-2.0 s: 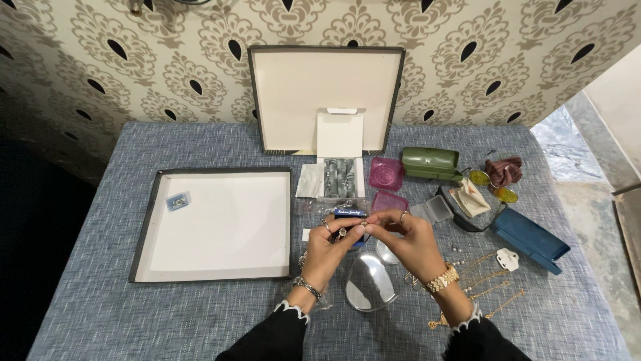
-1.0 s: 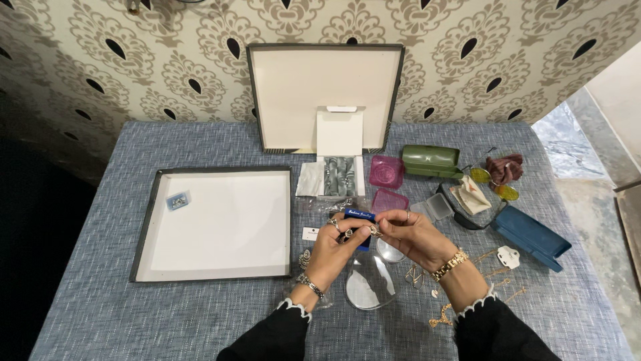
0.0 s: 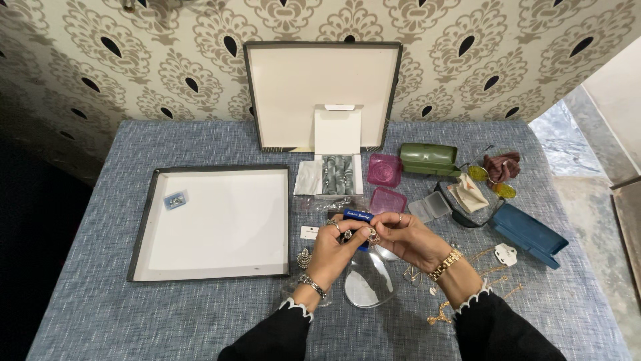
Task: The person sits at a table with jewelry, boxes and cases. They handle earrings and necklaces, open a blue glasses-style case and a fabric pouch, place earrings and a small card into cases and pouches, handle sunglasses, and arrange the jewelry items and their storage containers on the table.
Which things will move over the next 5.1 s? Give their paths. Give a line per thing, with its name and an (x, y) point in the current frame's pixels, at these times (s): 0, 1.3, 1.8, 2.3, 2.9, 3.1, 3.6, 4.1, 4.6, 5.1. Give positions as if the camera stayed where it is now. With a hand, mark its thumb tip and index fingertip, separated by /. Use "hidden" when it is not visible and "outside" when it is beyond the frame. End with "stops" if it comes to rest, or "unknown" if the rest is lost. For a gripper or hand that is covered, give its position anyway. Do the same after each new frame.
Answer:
blue earring card: (357, 224) (355, 224) (342, 227) (334, 229) (325, 223) (315, 226) (309, 233) (311, 233) (316, 236) (324, 240)
gold drop earring: (372, 237) (370, 234) (365, 224) (384, 206) (378, 219) (365, 234) (339, 266) (335, 278) (341, 270) (341, 270)
gold drop earring: (348, 237) (346, 235) (334, 245) (328, 247) (320, 243) (309, 243) (304, 250) (306, 250) (310, 254) (319, 258)
left hand: (369, 231)/(370, 229) (366, 227)/(368, 228) (341, 221)/(348, 219) (329, 223)/(340, 223) (317, 230)/(329, 219) (306, 232)/(318, 221) (302, 236)/(312, 227) (304, 237)/(314, 229) (307, 244)/(318, 232) (313, 250)/(323, 236)
right hand: (380, 226)/(374, 224) (376, 226)/(369, 224) (371, 223)/(365, 209) (413, 194)/(388, 188) (390, 214)/(381, 203) (373, 231)/(364, 221) (342, 264)/(338, 258) (338, 277)/(332, 271) (347, 266)/(342, 261) (357, 241)/(351, 234)

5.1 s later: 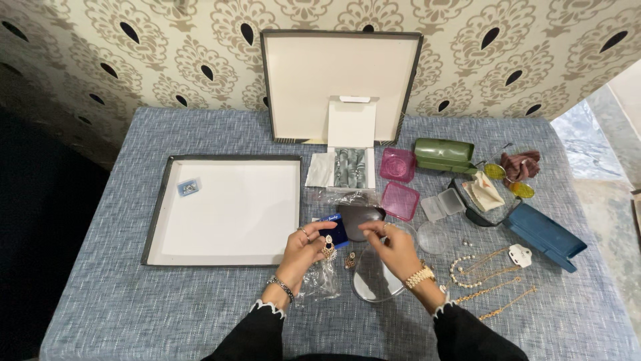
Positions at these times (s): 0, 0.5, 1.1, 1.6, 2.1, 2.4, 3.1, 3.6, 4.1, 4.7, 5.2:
blue earring card: (335, 231) (346, 221) (361, 230) (364, 237) (361, 225) (345, 251) (319, 284) (315, 284) hidden hidden hidden
gold drop earring: (329, 249) hidden hidden hidden hidden (361, 247) (354, 287) (361, 285) (361, 270) stops
left hand: (323, 240)/(333, 227) (337, 240)/(344, 213) (354, 236)/(354, 228) (358, 243)/(359, 237) (360, 242)/(362, 242) (341, 246)/(343, 244) (317, 281)/(318, 278) (311, 291)/(311, 287) (344, 259)/(349, 260) stops
right hand: (367, 233)/(361, 226) (350, 240)/(352, 230) (363, 244)/(362, 238) (373, 240)/(371, 242) (363, 247)/(368, 237) (360, 250)/(364, 247) (352, 293)/(355, 287) (359, 290)/(359, 285) (367, 266)/(361, 261) (362, 263)/(357, 260) (361, 265)/(358, 261)

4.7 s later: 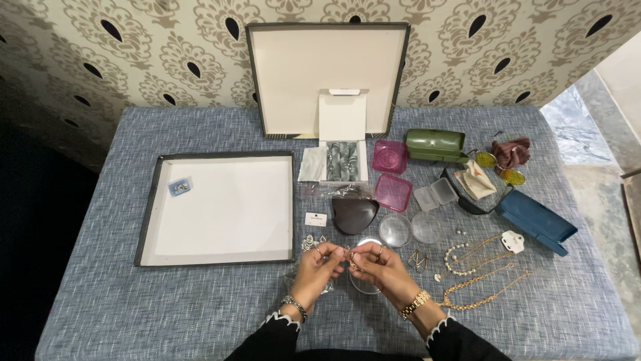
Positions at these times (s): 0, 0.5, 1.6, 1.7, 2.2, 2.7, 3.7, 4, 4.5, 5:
gold drop earring: hidden hidden hidden hidden hidden hidden (370, 220) (370, 216) (370, 218) (384, 230)
gold drop earring: (353, 262) (352, 263) (356, 264) (359, 262) (374, 250) (378, 249) (392, 220) (393, 219) (392, 219) (403, 226)
left hand: (341, 251)/(347, 255) (344, 251)/(348, 256) (353, 250)/(355, 250) (350, 249)/(353, 245) (347, 244)/(344, 238) (352, 246)/(343, 245) (336, 172)/(372, 201) (323, 163)/(374, 196) (328, 166)/(378, 198) (370, 198)/(389, 212)
right hand: (357, 257)/(353, 254) (356, 258)/(354, 254) (358, 258)/(356, 252) (362, 256)/(357, 245) (376, 252)/(371, 243) (383, 248)/(377, 236) (432, 185)/(392, 200) (450, 168)/(393, 199) (429, 175)/(387, 202) (413, 221)/(398, 214)

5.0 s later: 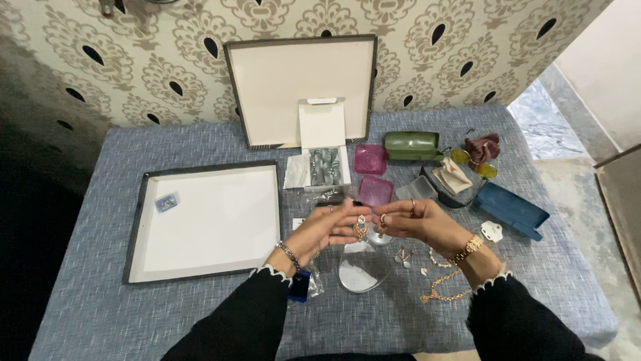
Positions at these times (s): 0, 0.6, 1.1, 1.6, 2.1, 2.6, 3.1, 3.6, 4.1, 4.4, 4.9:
gold drop earring: (361, 229) (376, 283) (358, 277) (352, 277) (340, 250) (334, 240) (358, 275) (364, 266) stops
gold drop earring: (381, 225) (393, 282) (396, 279) (391, 275) (381, 249) (369, 239) (379, 275) (375, 264) stops
clear heart-shaped lid: (363, 267) (363, 267) (362, 261) (361, 261) (351, 232) (339, 221) stops
left hand: (346, 200)/(367, 212) (376, 277)/(381, 272) (360, 270)/(354, 253) (351, 270)/(336, 255) (338, 241)/(324, 227) (332, 234)/(333, 230) (360, 270)/(360, 265) (366, 263)/(366, 258) (358, 257)/(358, 254) stops
right hand: (389, 218)/(376, 213) (395, 278)/(386, 273) (399, 273)/(393, 270) (385, 266)/(390, 269) (376, 239)/(383, 241) (365, 227)/(369, 226) (382, 268)/(375, 264) (379, 262)/(373, 256) (374, 257)/(372, 253) (372, 260)/(369, 256) (375, 255)/(376, 250)

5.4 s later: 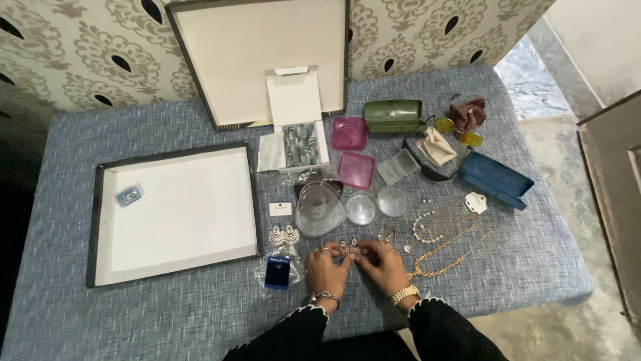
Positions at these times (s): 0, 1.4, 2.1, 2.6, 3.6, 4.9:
left hand: (351, 257)/(340, 251) (332, 269)/(334, 245) (313, 260)/(322, 254) (236, 241)/(247, 236) (132, 227)/(124, 214) (141, 204)/(128, 194)
right hand: (358, 259)/(361, 244) (362, 266)/(358, 243) (351, 250)/(345, 243) (289, 239)/(283, 232) (172, 212)/(170, 210) (155, 198)/(146, 187)

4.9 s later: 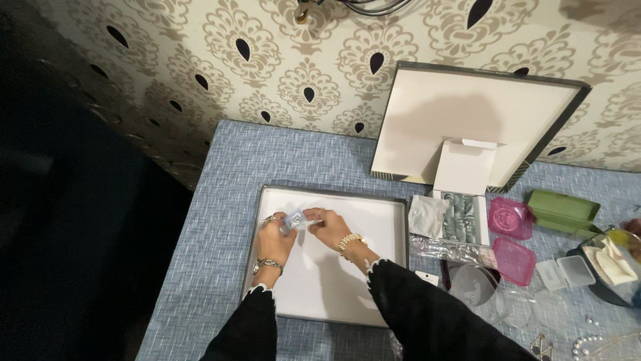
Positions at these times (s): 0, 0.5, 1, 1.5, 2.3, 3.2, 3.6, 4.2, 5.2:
small blue jewelry box: (293, 220) (345, 225) (422, 257) (482, 307) (521, 349) (484, 343) (481, 343) (477, 341) (498, 350)
small clear box lid: (293, 219) (345, 223) (422, 255) (481, 306) (521, 342) (492, 332) (465, 342) (458, 342) hidden
left hand: (295, 230)/(285, 216) (347, 236)/(334, 216) (418, 271)/(410, 243) (470, 322)/(464, 286) outside/(503, 324) outside/(474, 325) outside/(471, 328) (478, 358)/(467, 326) (495, 359)/(483, 328)
right hand: (311, 228)/(304, 214) (357, 236)/(358, 222) (437, 274)/(439, 244) (492, 332)/(491, 296) outside/(527, 327) (507, 331)/(489, 330) (474, 346)/(469, 338) (466, 338)/(464, 332) (520, 359)/(514, 345)

